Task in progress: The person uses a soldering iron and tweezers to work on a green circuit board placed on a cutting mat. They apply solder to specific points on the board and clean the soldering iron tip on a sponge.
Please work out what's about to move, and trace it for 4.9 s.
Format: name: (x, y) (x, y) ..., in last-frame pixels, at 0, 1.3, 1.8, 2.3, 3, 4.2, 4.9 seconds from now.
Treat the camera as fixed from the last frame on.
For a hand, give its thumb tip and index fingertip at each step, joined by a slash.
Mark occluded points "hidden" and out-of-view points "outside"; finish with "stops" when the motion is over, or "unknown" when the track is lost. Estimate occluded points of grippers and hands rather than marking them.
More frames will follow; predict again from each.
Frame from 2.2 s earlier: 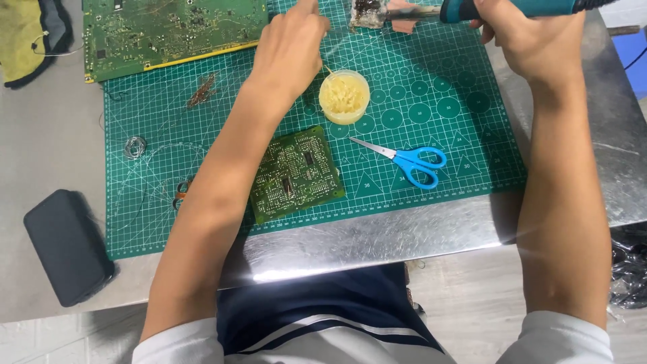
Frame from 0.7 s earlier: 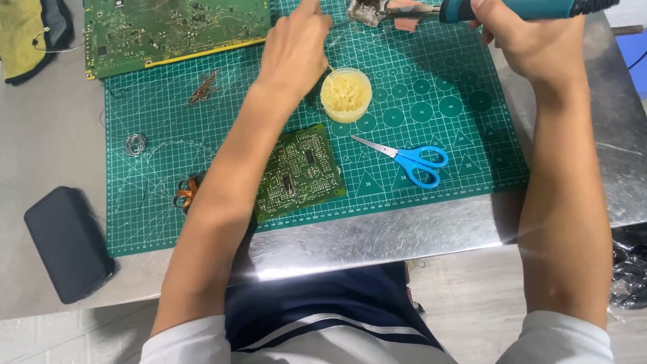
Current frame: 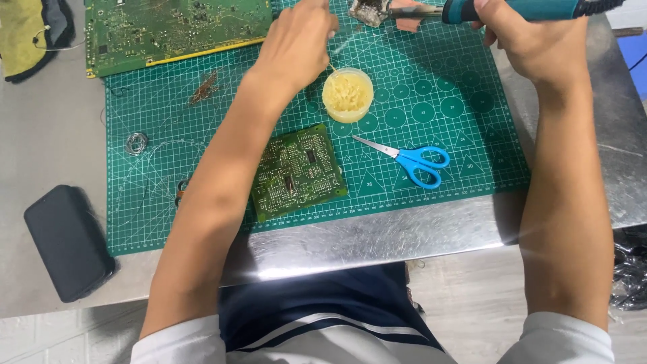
teal soldering iron: (482, 10) (481, 10) (481, 11) (480, 9) (482, 10) outside (512, 3)
right hand: outside/(488, 9) outside/(486, 6) outside/(486, 13) outside/(485, 7) outside/(478, 11) outside outside

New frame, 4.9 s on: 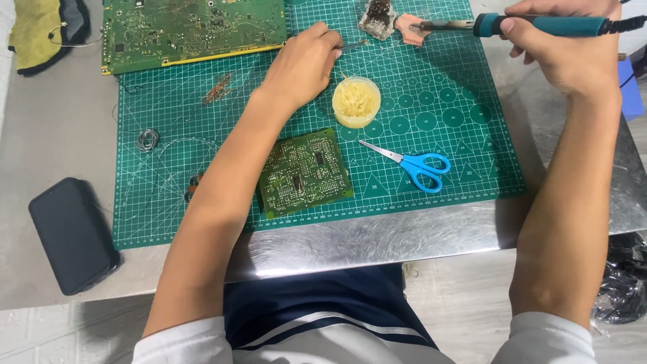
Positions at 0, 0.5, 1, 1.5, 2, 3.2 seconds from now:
teal soldering iron: (512, 25) (514, 21) (517, 27) (527, 20) (524, 26) (532, 28)
metal tweezers: (344, 48) (344, 47) (343, 47) hidden hidden (331, 52)
left hand: (335, 51)/(337, 49) (336, 50)/(337, 49) (336, 54)/(339, 49) (388, 14)/outside (405, 45)/(417, 4) (403, 42)/(416, 21)
right hand: (504, 17)/(508, 16) (509, 14)/(510, 15) (507, 26)/(503, 22) (522, 2)/(514, 21) (515, 23)/(513, 23) (539, 12)/(520, 25)

